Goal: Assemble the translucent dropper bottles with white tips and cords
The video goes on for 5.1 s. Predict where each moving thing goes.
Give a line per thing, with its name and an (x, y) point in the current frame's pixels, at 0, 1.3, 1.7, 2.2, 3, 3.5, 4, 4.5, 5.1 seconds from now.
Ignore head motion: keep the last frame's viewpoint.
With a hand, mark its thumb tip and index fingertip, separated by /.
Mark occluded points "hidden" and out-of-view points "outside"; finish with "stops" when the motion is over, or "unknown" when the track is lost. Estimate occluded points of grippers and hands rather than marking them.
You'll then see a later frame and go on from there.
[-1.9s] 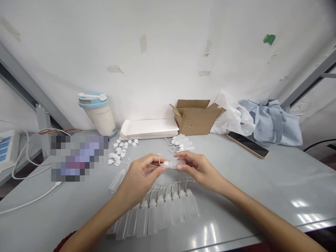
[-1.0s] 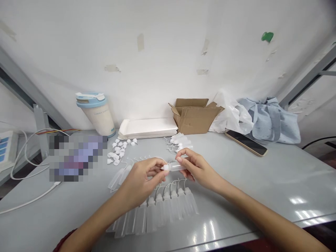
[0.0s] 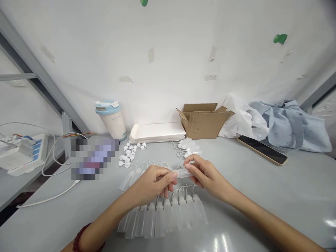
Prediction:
translucent dropper bottle with cord: (183, 172) (180, 173) (179, 172) (177, 174) (195, 154) (193, 155) (193, 158) stops
left hand: (179, 172)/(174, 191) (176, 176)/(173, 181) (175, 171)/(170, 183) (174, 177)/(176, 182) (141, 153)/(148, 149) (147, 149)/(147, 154) (149, 152)/(148, 152) (147, 150)/(148, 151) (147, 150)/(150, 149)
right hand: (186, 164)/(186, 169) (183, 165)/(194, 179) (183, 177)/(178, 173) (181, 173)/(188, 187) (194, 153)/(191, 150) (192, 152)/(190, 148) (189, 172)/(187, 172) (193, 165)/(187, 167) (190, 179)/(190, 183)

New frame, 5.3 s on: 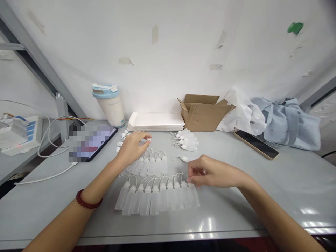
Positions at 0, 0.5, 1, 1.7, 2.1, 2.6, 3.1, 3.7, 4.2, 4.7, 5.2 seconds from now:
translucent dropper bottle with cord: (194, 195) (195, 192) (194, 177) (184, 175) (185, 171) (185, 168) (182, 162) (182, 164) (185, 164) (185, 168) (182, 160)
small white dropper tip: (149, 139) (160, 147) (165, 151) (177, 161) (176, 158) (176, 159) (173, 156) (174, 158) (175, 161) (175, 166) (173, 161)
left hand: (149, 140)/(152, 138) (160, 149)/(161, 147) (167, 154)/(166, 151) (179, 165)/(177, 160) (179, 162)/(177, 158) (175, 156)/(175, 158) (174, 155)/(172, 156) (174, 155)/(174, 159) (174, 161)/(178, 165) (175, 170)/(180, 170) (176, 162)/(174, 173)
right hand: (190, 181)/(198, 186) (193, 190)/(212, 198) (193, 176)/(204, 183) (181, 175)/(182, 177) (181, 168)/(179, 172) (181, 163)/(177, 168) (179, 166)/(178, 162) (182, 159)/(176, 166) (181, 154)/(179, 164) (181, 155)/(184, 164) (179, 162)/(177, 160)

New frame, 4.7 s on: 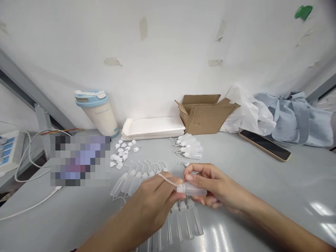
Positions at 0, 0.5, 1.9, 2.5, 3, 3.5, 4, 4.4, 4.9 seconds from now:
translucent dropper bottle with cord: (192, 190) (196, 189) (198, 188) (188, 193) (192, 163) (194, 167) (198, 169) stops
small white dropper tip: (179, 188) (176, 180) (178, 180) (177, 183) hidden hidden hidden hidden hidden
small white dropper tip: hidden hidden hidden hidden hidden hidden (138, 151) (155, 163) (166, 174)
left hand: (180, 194)/(185, 192) (179, 182)/(178, 195) (178, 182)/(177, 196) (181, 183)/(176, 201) (151, 159)/(154, 155) (139, 153)/(142, 158) (139, 152)/(140, 151) (159, 167)/(158, 162) (171, 177)/(167, 173)
right hand: (185, 174)/(189, 182) (184, 182)/(180, 178) (184, 169)/(193, 183) (184, 189)/(181, 183) (196, 157)/(193, 163) (197, 160)/(192, 161) (198, 170)/(198, 164) (201, 184)/(217, 191) (199, 220)/(227, 226)

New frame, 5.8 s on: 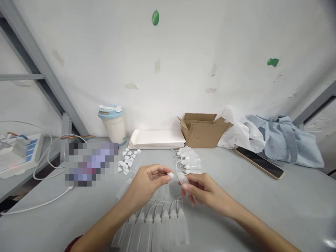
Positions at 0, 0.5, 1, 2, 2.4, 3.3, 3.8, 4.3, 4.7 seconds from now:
translucent dropper bottle with cord: (184, 181) (182, 183) (187, 186) (186, 192) (183, 180) (184, 184) (183, 188) (193, 157) (193, 156)
small white dropper tip: (171, 175) (174, 177) (178, 182) (178, 190) (172, 179) (174, 183) (175, 189) hidden hidden
left hand: (173, 177)/(172, 173) (175, 179)/(176, 178) (178, 182)/(179, 184) (180, 194)/(185, 193) (175, 181)/(175, 189) (174, 179)/(171, 202) (176, 192)/(178, 196) (159, 165)/(155, 156) (131, 154)/(132, 154)
right hand: (181, 184)/(186, 195) (184, 175)/(181, 193) (179, 190)/(186, 188) (184, 184)/(192, 199) (184, 180)/(184, 186) (182, 186)/(183, 187) (185, 177)/(198, 193) (198, 153)/(193, 151) (199, 155)/(195, 150)

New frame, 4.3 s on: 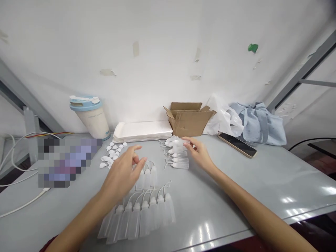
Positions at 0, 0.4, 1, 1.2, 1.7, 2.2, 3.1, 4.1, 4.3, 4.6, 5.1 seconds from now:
translucent dropper bottle with cord: (154, 176) (154, 176) (154, 176) (154, 176) (156, 174) (158, 172) (163, 160) (163, 163) (163, 164) stops
small white dropper tip: hidden hidden hidden hidden (126, 144) (127, 144) (123, 147) (153, 160) stops
left hand: (145, 156)/(142, 148) (115, 147)/(117, 148) (122, 148)/(123, 143) (124, 147)/(127, 143) (124, 146)/(128, 142) (125, 147)/(130, 145) (124, 148)/(127, 145) (155, 159)/(154, 158) (155, 160)/(153, 156) (157, 162)/(153, 161) (157, 164)/(156, 151)
right hand: (184, 141)/(180, 140) (185, 143)/(182, 139) (168, 170)/(160, 167) (161, 183)/(154, 175) (160, 187)/(151, 181) (160, 180)/(154, 180) (166, 170)/(159, 171) (173, 170)/(161, 173) (174, 169)/(162, 173) (173, 171)/(162, 173) (165, 168)/(166, 169)

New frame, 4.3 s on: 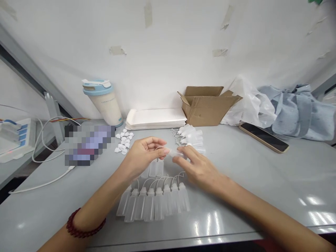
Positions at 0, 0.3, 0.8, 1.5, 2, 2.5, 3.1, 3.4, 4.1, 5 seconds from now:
small white dropper tip: (167, 150) (167, 151) (167, 151) (169, 155) (173, 155) (170, 158) (171, 157) (172, 157) (171, 154) (172, 157)
left hand: (169, 149)/(166, 145) (171, 151)/(166, 150) (171, 153)/(170, 140) (173, 156)/(171, 148) (175, 155)/(174, 159) (176, 162)/(175, 159) (176, 160)/(175, 165) (176, 158)/(171, 168) (173, 152)/(170, 168) (176, 159)/(175, 163)
right hand: (189, 160)/(175, 163) (188, 162)/(176, 163) (180, 158)/(181, 159) (188, 160)/(179, 164) (189, 161)/(182, 166) (183, 162)/(183, 163) (184, 160)/(184, 162) (185, 159)/(185, 162) (183, 158)/(180, 153) (187, 151)/(180, 154)

